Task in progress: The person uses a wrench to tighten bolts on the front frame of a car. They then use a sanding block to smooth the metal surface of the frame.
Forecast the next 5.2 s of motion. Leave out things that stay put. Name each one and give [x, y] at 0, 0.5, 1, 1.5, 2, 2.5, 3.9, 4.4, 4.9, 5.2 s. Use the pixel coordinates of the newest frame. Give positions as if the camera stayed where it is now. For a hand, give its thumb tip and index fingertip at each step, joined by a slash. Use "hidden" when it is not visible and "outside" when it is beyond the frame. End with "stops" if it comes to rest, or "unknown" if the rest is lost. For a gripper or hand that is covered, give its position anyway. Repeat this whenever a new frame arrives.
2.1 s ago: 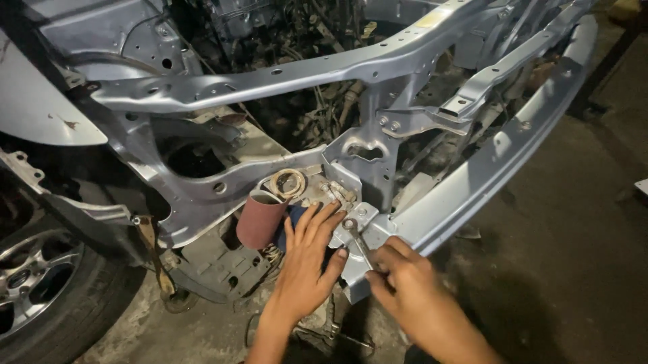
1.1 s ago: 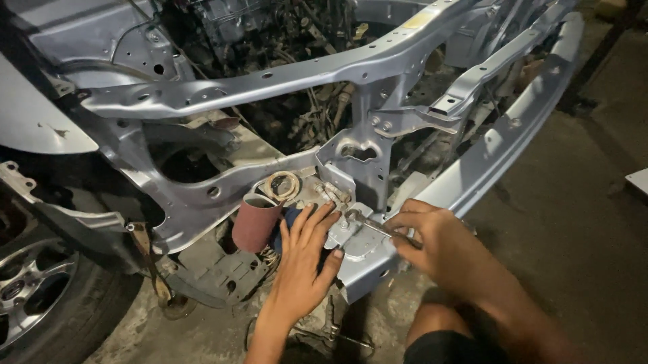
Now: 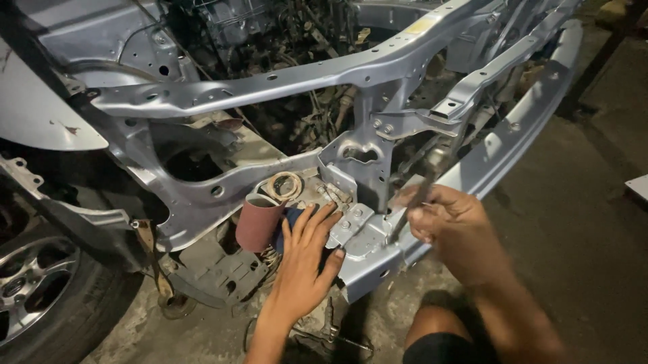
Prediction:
silver combination wrench: [421, 194] [405, 221] [402, 212] [398, 212] [393, 228] [393, 232] [391, 233] [395, 205] [393, 222] [394, 212]
right hand: [413, 215]/[400, 211] [415, 238]/[409, 219] [404, 217]/[390, 209] [401, 213]/[386, 210] [392, 236]/[387, 234] [388, 241]/[379, 234] [385, 236]/[380, 237] [392, 211]/[381, 208] [392, 231]/[386, 226] [394, 219]/[386, 218]

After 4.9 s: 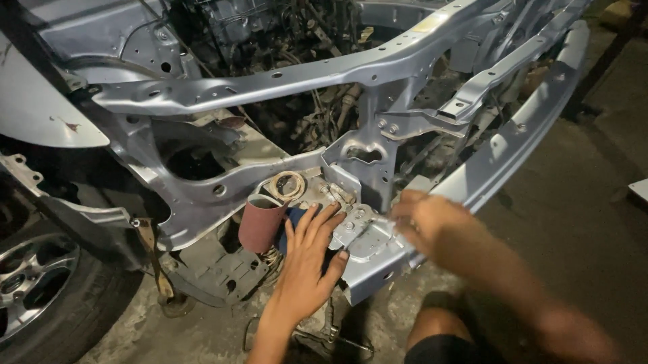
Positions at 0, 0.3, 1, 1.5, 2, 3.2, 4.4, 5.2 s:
silver combination wrench: [399, 223] [400, 213] [398, 220] [400, 206] [394, 239] [395, 232] [401, 213] [399, 218]
right hand: [398, 233]/[391, 228] [400, 221]/[392, 219] [401, 224]/[391, 223] [399, 210]/[393, 211] [383, 244]/[381, 244] [392, 236]/[386, 232] [396, 221]/[389, 216] [398, 223]/[389, 221]

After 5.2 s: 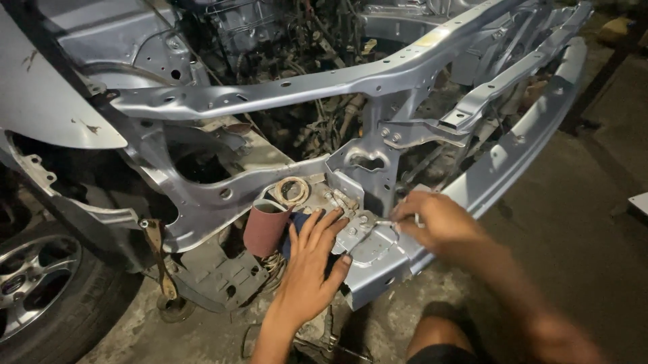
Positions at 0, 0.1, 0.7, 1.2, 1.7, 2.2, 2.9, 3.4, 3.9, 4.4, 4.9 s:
silver combination wrench: [402, 222] [399, 239] [400, 224] [405, 234] [396, 235] [391, 243] [393, 235] [388, 253] [384, 259] [391, 236] [391, 228]
right hand: [401, 227]/[391, 225] [392, 242]/[388, 242] [399, 233]/[395, 233] [401, 238]/[396, 228] [389, 239]/[386, 235] [385, 245]/[379, 246] [387, 240]/[383, 237] [384, 257]/[376, 248] [389, 263]/[385, 255] [387, 243]/[382, 241] [389, 231]/[382, 231]

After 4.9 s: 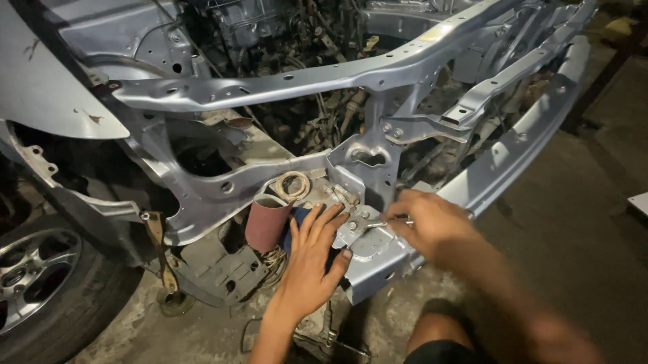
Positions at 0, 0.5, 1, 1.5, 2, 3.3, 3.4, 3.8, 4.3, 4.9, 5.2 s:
silver combination wrench: [392, 222] [384, 252] [387, 246] [392, 223] [395, 227] [395, 223] [392, 225] [388, 243] [385, 250] [391, 234] [383, 250]
right hand: [390, 225]/[383, 225] [382, 251]/[381, 256] [382, 250]/[377, 248] [385, 231]/[381, 228] [390, 230]/[383, 225] [388, 229]/[382, 223] [388, 231]/[379, 228] [386, 248]/[378, 252] [392, 258]/[388, 250] [386, 240]/[379, 233] [389, 259]/[383, 254]

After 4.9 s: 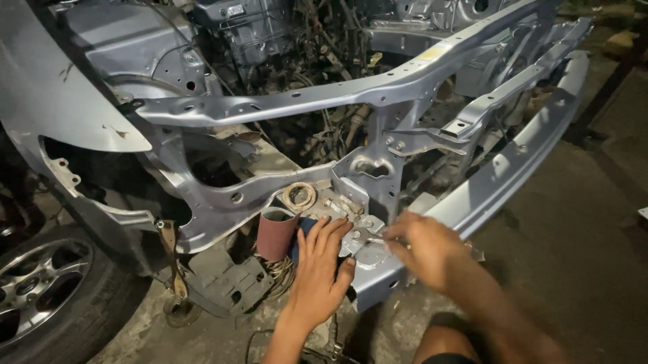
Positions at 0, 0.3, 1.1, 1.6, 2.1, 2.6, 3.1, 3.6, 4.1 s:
silver combination wrench: [394, 242] [387, 258] [388, 254] [389, 251] [393, 235] [392, 245] [385, 260] [394, 230] [392, 245]
right hand: [389, 248]/[382, 242] [392, 266]/[386, 262] [384, 253]/[379, 252] [384, 254]/[381, 262] [388, 237]/[385, 237] [392, 248]/[385, 243] [392, 268]/[389, 259] [388, 238]/[383, 238] [391, 247]/[383, 247]

